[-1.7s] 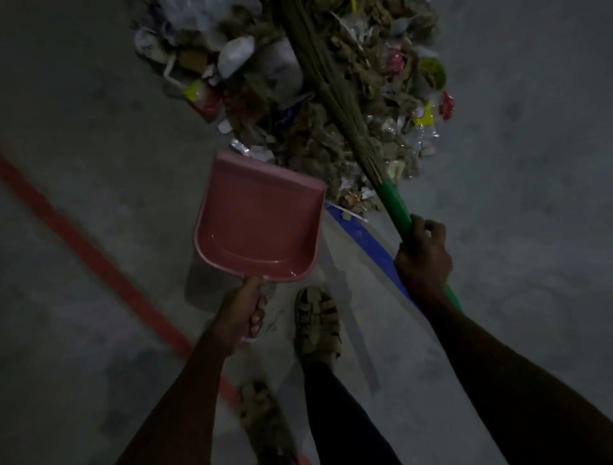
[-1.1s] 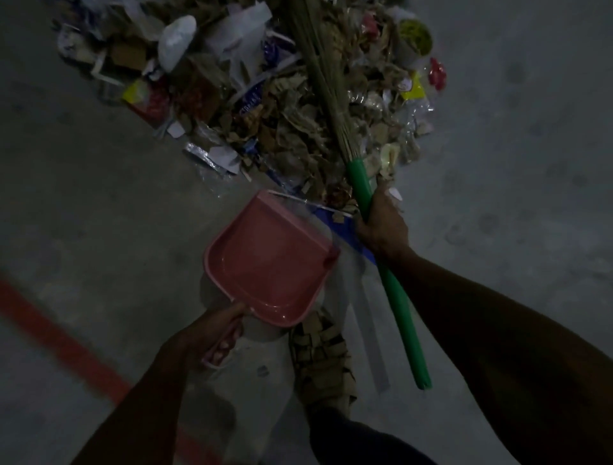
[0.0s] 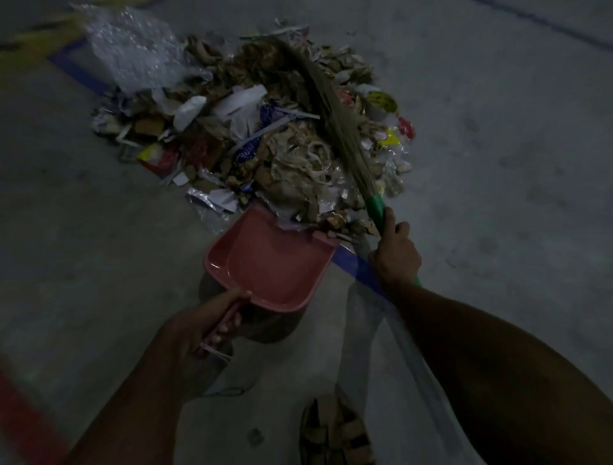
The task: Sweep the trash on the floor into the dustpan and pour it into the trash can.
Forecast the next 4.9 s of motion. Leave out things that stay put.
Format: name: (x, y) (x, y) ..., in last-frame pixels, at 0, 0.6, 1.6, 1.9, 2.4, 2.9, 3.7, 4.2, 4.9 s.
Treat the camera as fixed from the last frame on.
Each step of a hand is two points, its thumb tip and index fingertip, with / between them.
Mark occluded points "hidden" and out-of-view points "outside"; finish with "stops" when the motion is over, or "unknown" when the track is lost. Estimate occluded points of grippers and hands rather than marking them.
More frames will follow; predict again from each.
pink plastic dustpan: (270, 261) (276, 256) (276, 262) (281, 258) (276, 259) (283, 257) (285, 233) outside hidden
grass broom with green handle: (359, 173) (383, 184) (365, 207) (354, 212) (369, 202) (353, 224) (354, 220) outside hidden
pile of cardboard, paper and plastic scraps: (254, 129) (255, 123) (256, 127) (252, 127) (249, 127) (251, 124) (251, 122) (231, 47) (283, 129)
left hand: (250, 293)/(233, 324) (256, 276)/(236, 303) (256, 273)/(234, 298) (261, 268)/(238, 293) (253, 267)/(229, 289) (261, 264)/(238, 284) (283, 245)/(263, 275) unknown
right hand: (372, 247)/(391, 210) (402, 256)/(413, 219) (382, 289)/(394, 250) (383, 302)/(394, 264) (379, 271)/(394, 243) (385, 298)/(391, 262) (394, 304)/(393, 260) outside unknown

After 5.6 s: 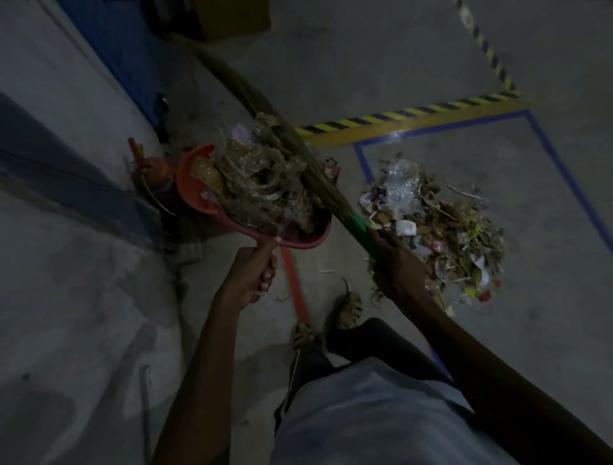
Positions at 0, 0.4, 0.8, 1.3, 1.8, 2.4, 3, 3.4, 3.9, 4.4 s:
pink plastic dustpan: (273, 207) (227, 168) (206, 144) (201, 158) (201, 165) (229, 166) (303, 242) (329, 260) (343, 264) (355, 268)
grass broom with green handle: (321, 184) (261, 143) (236, 130) (230, 136) (248, 137) (301, 176) (347, 301) (390, 300) (387, 304) (393, 312)
left hand: (280, 240)/(274, 265) (241, 193)/(241, 215) (217, 165)/(216, 181) (213, 170)/(208, 174) (213, 175)/(209, 178) (242, 194)/(237, 206) (311, 269)/(309, 280) (330, 283)/(326, 296) (336, 287)/(330, 296) (345, 289)/(338, 297)
right hand: (378, 269)/(368, 230) (329, 201)/(312, 171) (284, 170)/(271, 147) (268, 160)/(259, 146) (275, 171)/(271, 151) (310, 226)/(322, 212) (360, 341)/(363, 323) (381, 341)/(392, 329) (378, 360)/(387, 344) (373, 352)/(385, 342)

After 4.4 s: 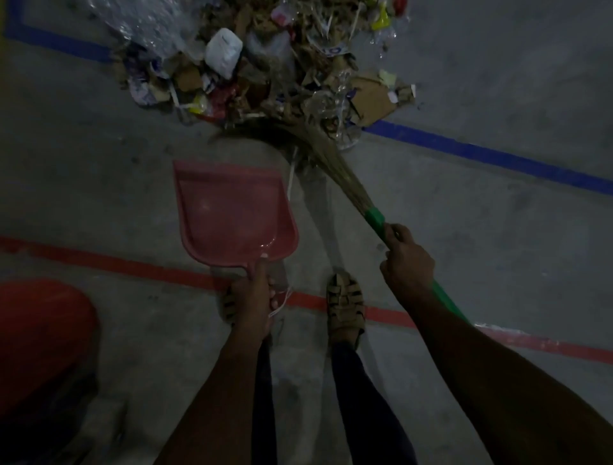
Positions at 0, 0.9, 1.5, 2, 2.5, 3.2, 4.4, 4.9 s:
pink plastic dustpan: (235, 216) (265, 192) (270, 230) (264, 222) (262, 229) (274, 189) (276, 168) (273, 155)
grass broom with green handle: (350, 185) (367, 122) (363, 141) (358, 148) (348, 153) (346, 152) (361, 152) (337, 142)
pile of cardboard, paper and plastic scraps: (263, 53) (263, 53) (263, 53) (263, 53) (263, 53) (263, 53) (267, 90) (254, 84)
left hand: (265, 255)/(271, 281) (268, 232)/(266, 253) (276, 259)/(277, 279) (268, 255)/(268, 272) (263, 257)/(265, 273) (274, 220)/(271, 236) (268, 189)/(260, 205) (269, 172)/(261, 190)
right hand: (390, 262)/(386, 230) (371, 204)/(381, 171) (370, 197)/(378, 168) (362, 199)/(370, 172) (351, 205)/(359, 177) (349, 204)/(355, 179) (379, 216)/(379, 190) (361, 197)/(357, 170)

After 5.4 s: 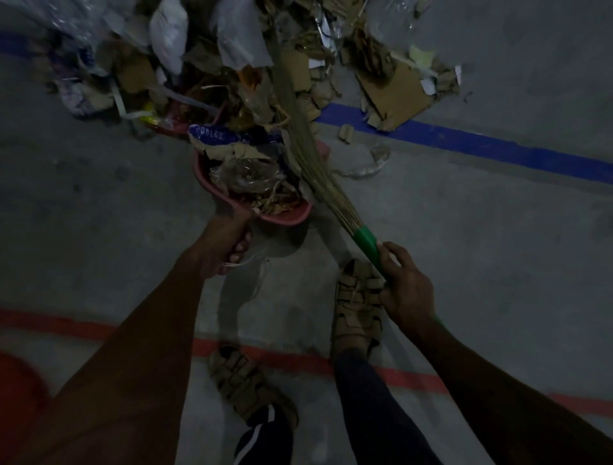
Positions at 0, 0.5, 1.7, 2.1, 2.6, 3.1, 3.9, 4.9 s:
pink plastic dustpan: (257, 182) (221, 146) hidden hidden hidden hidden outside outside
grass broom with green handle: (330, 192) (336, 163) hidden hidden hidden hidden hidden outside
pile of cardboard, paper and plastic scraps: (235, 62) outside stops
left hand: (258, 207)/(247, 236) (230, 200)/(218, 255) unknown
right hand: (383, 286)/(376, 247) (415, 333)/(405, 269) unknown

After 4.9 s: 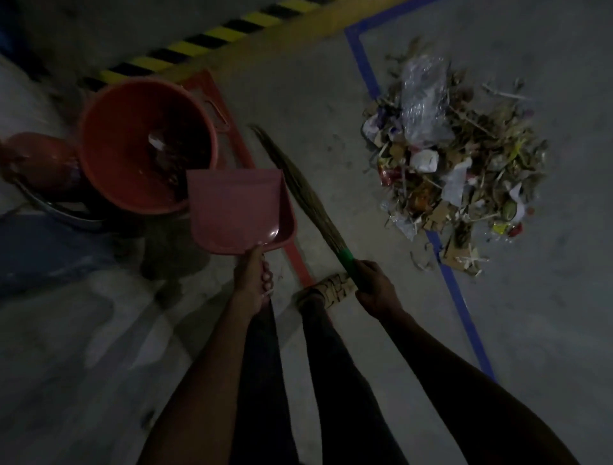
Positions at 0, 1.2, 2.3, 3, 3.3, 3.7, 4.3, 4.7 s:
pink plastic dustpan: (239, 211) (298, 196) (375, 223) (392, 241) (394, 243) (388, 241) (386, 247) (378, 230)
grass broom with green handle: (324, 222) (379, 213) (439, 265) (439, 299) (439, 295) (420, 304) (439, 302) (445, 270)
pile of cardboard, paper and plastic scraps: (455, 158) (455, 158) (440, 169) (435, 166) (435, 166) (432, 169) (432, 166) (430, 160)
left hand: (261, 243)/(265, 267) (302, 223)/(299, 239) (364, 246)/(357, 255) (378, 260)/(365, 267) (378, 262)/(366, 271) (372, 261)/(362, 270) (370, 262)/(358, 271) (363, 242)/(355, 250)
right hand: (361, 295)/(355, 264) (377, 263)/(382, 244) (417, 313)/(428, 301) (415, 320)/(424, 318) (411, 323)/(425, 318) (393, 332)/(404, 326) (407, 329)/(423, 324) (416, 300)/(433, 291)

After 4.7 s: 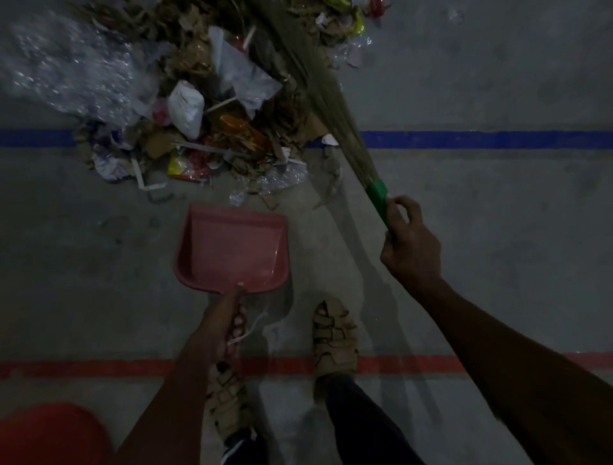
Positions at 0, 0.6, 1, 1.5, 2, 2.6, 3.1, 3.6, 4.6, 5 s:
pink plastic dustpan: (233, 249) (217, 209) (222, 194) (223, 196) (223, 192) (225, 195) (210, 202) (197, 186) (200, 182) (201, 190)
grass broom with green handle: (359, 158) (327, 139) (314, 154) (309, 189) (351, 155) (301, 199) (326, 128) (262, 128) (297, 136) (271, 170)
pile of cardboard, paper and plastic scraps: (216, 91) (204, 105) (209, 106) (213, 117) (216, 120) (212, 128) (206, 123) (198, 112) (198, 119) (189, 116)
left hand: (243, 283)/(243, 310) (219, 243)/(215, 267) (222, 225)/(214, 248) (220, 218)/(207, 241) (218, 213)/(206, 237) (221, 212)/(205, 235) (201, 229)/(188, 251) (194, 213)/(184, 233) (190, 201)/(179, 224) (196, 211)/(184, 233)
right hand: (391, 238)/(390, 200) (350, 196)/(348, 162) (344, 208)/(337, 179) (356, 244)/(341, 209) (367, 212)/(366, 181) (344, 259)/(333, 224) (343, 184)/(344, 148) (295, 176)/(288, 146) (324, 188)/(323, 166) (320, 221)/(307, 193)

